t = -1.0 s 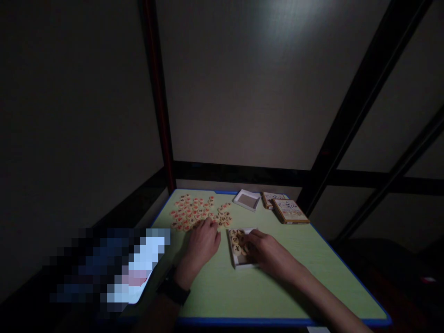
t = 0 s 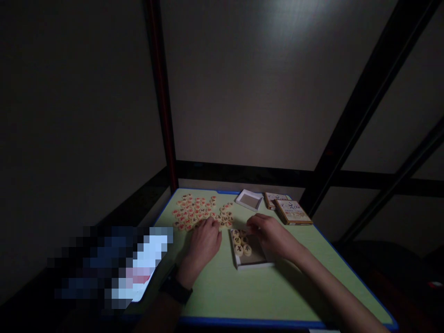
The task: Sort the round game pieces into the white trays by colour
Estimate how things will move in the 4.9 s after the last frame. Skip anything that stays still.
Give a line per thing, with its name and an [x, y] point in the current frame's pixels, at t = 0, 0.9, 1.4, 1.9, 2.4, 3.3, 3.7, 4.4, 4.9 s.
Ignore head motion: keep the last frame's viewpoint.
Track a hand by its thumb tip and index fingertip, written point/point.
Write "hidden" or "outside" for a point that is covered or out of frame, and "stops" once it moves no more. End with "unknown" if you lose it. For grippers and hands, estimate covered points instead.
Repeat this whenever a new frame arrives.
round wooden piece with black character: hidden [226, 207] [236, 210] [237, 208] [237, 207] [256, 227] [256, 229] [244, 257] [240, 261]
left hand: [218, 232]/[218, 229] [216, 230]/[217, 228] [210, 203]/[212, 201] [211, 207]/[215, 204] [217, 203]/[217, 203] [245, 263]/[244, 261] [241, 265]/[247, 263] [235, 273]/[236, 270] [236, 285]/[234, 280]
right hand: [254, 230]/[246, 230] [228, 209]/[223, 209] [241, 214]/[230, 210] [241, 212]/[231, 210] [240, 211]/[231, 210] [251, 235]/[255, 231] [252, 236]/[255, 232] [242, 264]/[247, 260] [238, 271]/[240, 261]

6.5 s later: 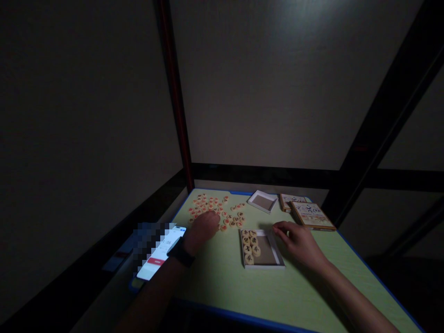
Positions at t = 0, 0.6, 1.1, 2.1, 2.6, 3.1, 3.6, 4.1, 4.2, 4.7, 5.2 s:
round wooden piece with black character: hidden [250, 230] [262, 259] [257, 260] stops
left hand: [213, 225]/[216, 226] [250, 234]/[252, 233] [237, 229]/[240, 232] [238, 241]/[239, 243] [237, 241]/[239, 242] [239, 232]/[239, 234] [233, 219]/[232, 215] [233, 223]/[233, 220] [233, 223]/[233, 221] [222, 210]/[224, 213] [223, 212]/[226, 215]
right hand: [276, 229]/[271, 231] [250, 227]/[248, 229] [270, 258]/[263, 259] [260, 260]/[261, 263] [263, 256]/[265, 259] [267, 224]/[271, 229] [270, 221]/[271, 225] [266, 227]/[267, 231] [266, 227]/[267, 232] [257, 218]/[255, 223] [233, 225]/[233, 224]

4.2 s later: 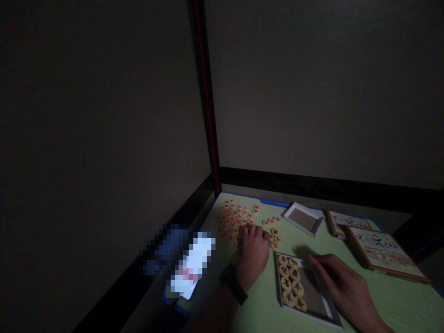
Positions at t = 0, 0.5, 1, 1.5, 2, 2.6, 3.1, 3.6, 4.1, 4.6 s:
round wooden piece with black character: hidden hidden [263, 238] [293, 264] [299, 297] [299, 300] stops
left hand: [266, 241]/[266, 238] [253, 224]/[256, 227] [255, 228]/[257, 231] [270, 234]/[271, 239] [281, 244]/[278, 248] [281, 245]/[278, 249] [283, 250]/[282, 254] [292, 267]/[288, 272] [293, 274]/[289, 278] [292, 270]/[287, 272]
right hand: [314, 262]/[312, 265] [300, 245]/[296, 249] [266, 244]/[265, 242] [298, 265]/[287, 261] [302, 297]/[305, 296] [289, 306]/[303, 305] [290, 233]/[285, 236] [252, 224]/[250, 222] stops

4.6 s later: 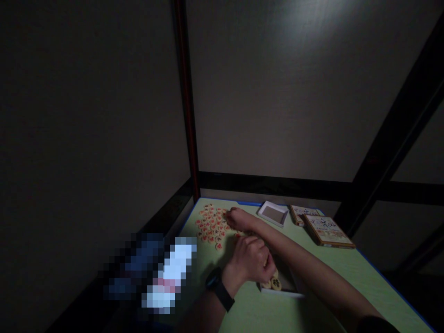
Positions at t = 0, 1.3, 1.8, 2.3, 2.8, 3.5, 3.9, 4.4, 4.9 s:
left hand: [268, 256]/[264, 260] [227, 231]/[228, 231] [227, 230]/[228, 230] [229, 227]/[231, 223] [230, 228]/[230, 227] [238, 229]/[243, 226] [251, 237]/[256, 226] [241, 237]/[247, 233] [234, 233]/[239, 228]
right hand: [230, 221]/[228, 223] [242, 215]/[238, 219] [229, 218]/[225, 216] [258, 222]/[248, 220] [268, 235]/[257, 230] [261, 234]/[253, 230] [254, 234]/[244, 222] [254, 221]/[249, 219] [251, 228]/[241, 225]

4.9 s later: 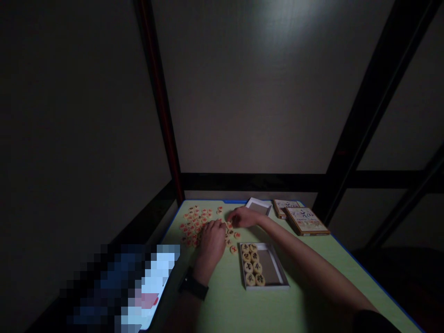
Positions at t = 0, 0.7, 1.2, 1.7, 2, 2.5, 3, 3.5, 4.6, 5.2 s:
left hand: [219, 234]/[225, 228] [220, 232]/[223, 227] [224, 233]/[228, 234] [223, 236]/[227, 236] [224, 236]/[228, 237] [224, 237]/[227, 239] [223, 236]/[225, 238] [218, 234]/[221, 234] [220, 234]/[223, 238] [236, 237]/[236, 241]
right hand: [236, 226]/[227, 224] [237, 228]/[227, 225] [235, 213]/[230, 214] [210, 213]/[210, 210] [210, 214]/[205, 213] [199, 214]/[193, 215] [208, 211]/[208, 207] [206, 212]/[201, 214] [200, 214]/[194, 209] [263, 247]/[261, 253]

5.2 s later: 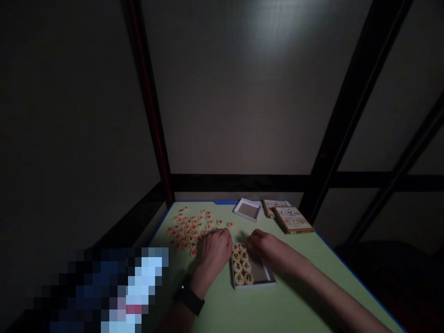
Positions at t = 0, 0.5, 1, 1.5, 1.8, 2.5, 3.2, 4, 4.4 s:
round wooden piece with red character: hidden [256, 238] [249, 248] stops
round wooden piece with red character: hidden hidden hidden hidden hidden hidden hidden [191, 214] [248, 228]
left hand: [225, 237]/[226, 241] [226, 238]/[227, 242] [228, 239]/[228, 244] [228, 240]/[229, 244] [227, 239]/[228, 243] [201, 210]/[207, 208] [184, 207]/[187, 210] [188, 216]/[192, 215] [248, 231]/[251, 231]
right hand: [251, 245]/[249, 252] [260, 244]/[254, 242] [252, 252]/[250, 249] [252, 250]/[246, 242] [255, 252]/[247, 242] [254, 231]/[253, 235] [254, 235]/[254, 240] [253, 235]/[252, 241] [252, 236]/[247, 225]

